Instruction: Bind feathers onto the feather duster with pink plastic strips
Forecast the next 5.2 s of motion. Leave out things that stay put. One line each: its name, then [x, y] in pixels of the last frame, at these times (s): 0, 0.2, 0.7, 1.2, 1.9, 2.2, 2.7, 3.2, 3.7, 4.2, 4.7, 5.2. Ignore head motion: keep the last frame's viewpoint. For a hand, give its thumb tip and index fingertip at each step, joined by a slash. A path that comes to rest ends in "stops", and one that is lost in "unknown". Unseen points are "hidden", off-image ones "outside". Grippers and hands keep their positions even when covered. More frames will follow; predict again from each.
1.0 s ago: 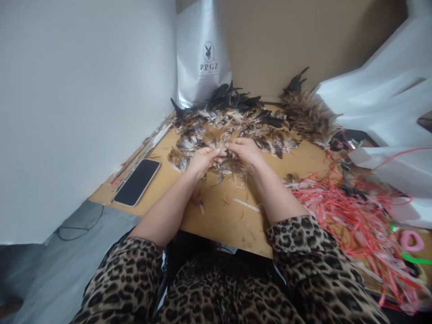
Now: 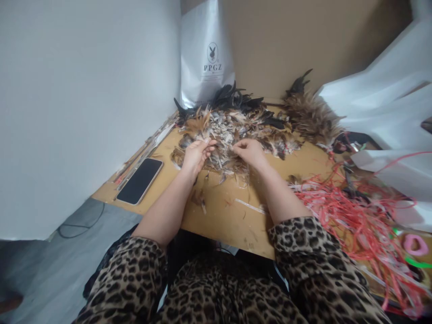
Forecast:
small bunch of brown feathers: [200, 128] [200, 128] [202, 131] [210, 137] [213, 137] [217, 139] [219, 138] [222, 137] [221, 138] [227, 140] [228, 140] [223, 137]
left hand: [211, 139]/[211, 142] [211, 140]/[211, 143] [213, 139]/[212, 144] [220, 146]/[220, 147] [220, 148]/[220, 148] [222, 150]/[224, 150] [227, 150]/[226, 155] [227, 152]/[227, 156] [227, 153]/[227, 159] [229, 155]/[229, 159] [230, 155]/[231, 160] [229, 152]/[228, 156]
right hand: [231, 149]/[233, 152] [227, 151]/[225, 152] [222, 161]/[221, 162] [229, 144]/[231, 146] [231, 139]/[232, 138] [225, 145]/[231, 149] [225, 144]/[231, 148] [224, 148]/[230, 151] [222, 150]/[228, 153] [222, 150]/[226, 150] [223, 148]/[227, 151] [226, 140]/[229, 143]

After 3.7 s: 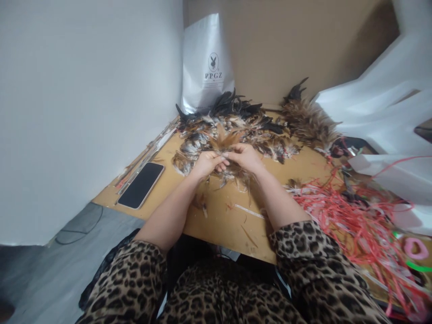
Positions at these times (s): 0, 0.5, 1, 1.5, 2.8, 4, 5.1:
pale pink plastic strip: hidden hidden hidden hidden [296, 191] [265, 179] [265, 175]
right hand: [223, 154]/[228, 157] [223, 154]/[226, 155] [224, 153]/[228, 155] [227, 145]/[230, 147] [309, 180]/[308, 178] [263, 169]/[264, 170] [264, 171]/[266, 171]

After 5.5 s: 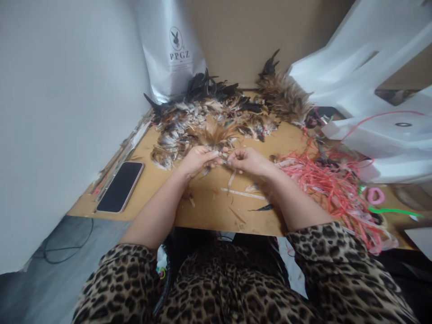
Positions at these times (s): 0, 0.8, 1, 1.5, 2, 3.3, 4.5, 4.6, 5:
small bunch of brown feathers: [217, 138] [223, 143] [222, 143] [222, 154] [236, 166] [230, 138] [228, 141] [228, 141] [228, 145]
pale pink plastic strip: [228, 165] [225, 159] [224, 159] [224, 167] [229, 166] [226, 156] stops
left hand: [221, 154]/[221, 156] [223, 157]/[220, 162] [223, 159]/[220, 163] [224, 171]/[220, 177] [231, 175]/[226, 180] [228, 157]/[225, 166] [228, 160]/[226, 164] stops
right hand: [227, 165]/[230, 164] [229, 157]/[230, 161] [228, 155]/[228, 159] [232, 166]/[233, 170] [227, 160]/[229, 162] unknown

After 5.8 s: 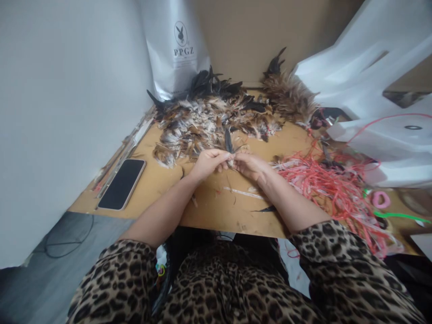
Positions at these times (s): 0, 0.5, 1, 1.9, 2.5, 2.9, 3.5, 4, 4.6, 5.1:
left hand: [230, 154]/[232, 158] [232, 160]/[229, 162] [234, 166]/[231, 164] [229, 161]/[227, 161] [229, 161]/[227, 162] [227, 161]/[225, 160] [229, 166]/[227, 163] [221, 163]/[226, 162] stops
right hand: [230, 157]/[235, 159] [229, 160]/[236, 164] [228, 159]/[234, 164] [231, 157]/[234, 159] [231, 158]/[233, 160] [229, 164]/[231, 166] [230, 164]/[224, 163] [231, 166]/[227, 168] [228, 164]/[226, 165] [230, 163]/[228, 164]

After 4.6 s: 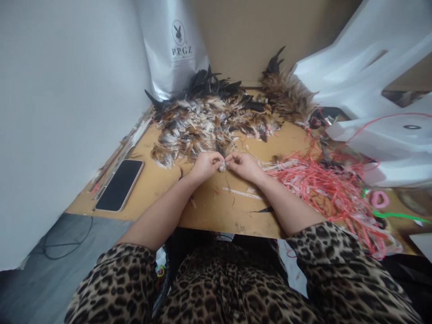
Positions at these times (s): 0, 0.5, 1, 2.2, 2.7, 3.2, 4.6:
small bunch of brown feathers: [223, 149] [224, 149] [223, 149] [227, 150] [227, 149] [228, 143] [231, 145]
left hand: [220, 163]/[224, 163] [221, 164]/[224, 164] [220, 163]/[223, 163] [217, 163]/[219, 164] [226, 155]/[223, 159] [227, 158]/[223, 155] [230, 159]/[227, 160]
right hand: [227, 165]/[225, 165] [228, 164]/[226, 164] [229, 163]/[225, 164] [235, 161]/[233, 162] [235, 156]/[232, 156] [239, 145]/[240, 142] [228, 154]/[232, 157]

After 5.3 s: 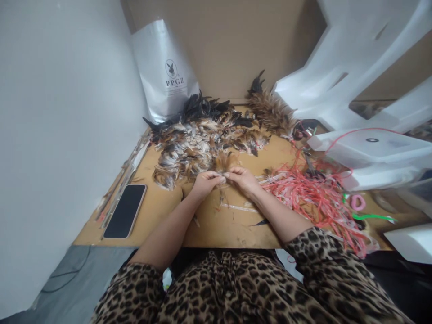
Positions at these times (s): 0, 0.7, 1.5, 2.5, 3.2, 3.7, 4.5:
small bunch of brown feathers: [223, 166] [256, 133] [251, 140] hidden hidden hidden hidden
clump of brown and white feathers: [166, 176] [166, 176] [166, 176] [168, 178] [178, 159] [187, 141] [206, 165]
left hand: [226, 179]/[222, 181] [218, 172]/[218, 171] [201, 161]/[203, 162] [125, 153]/[139, 155] [124, 153]/[138, 155] [147, 150]/[157, 154] [195, 160]/[195, 157]
right hand: [225, 175]/[229, 177] [255, 143]/[261, 147] [260, 139]/[259, 137] [178, 184]/[179, 180] unknown

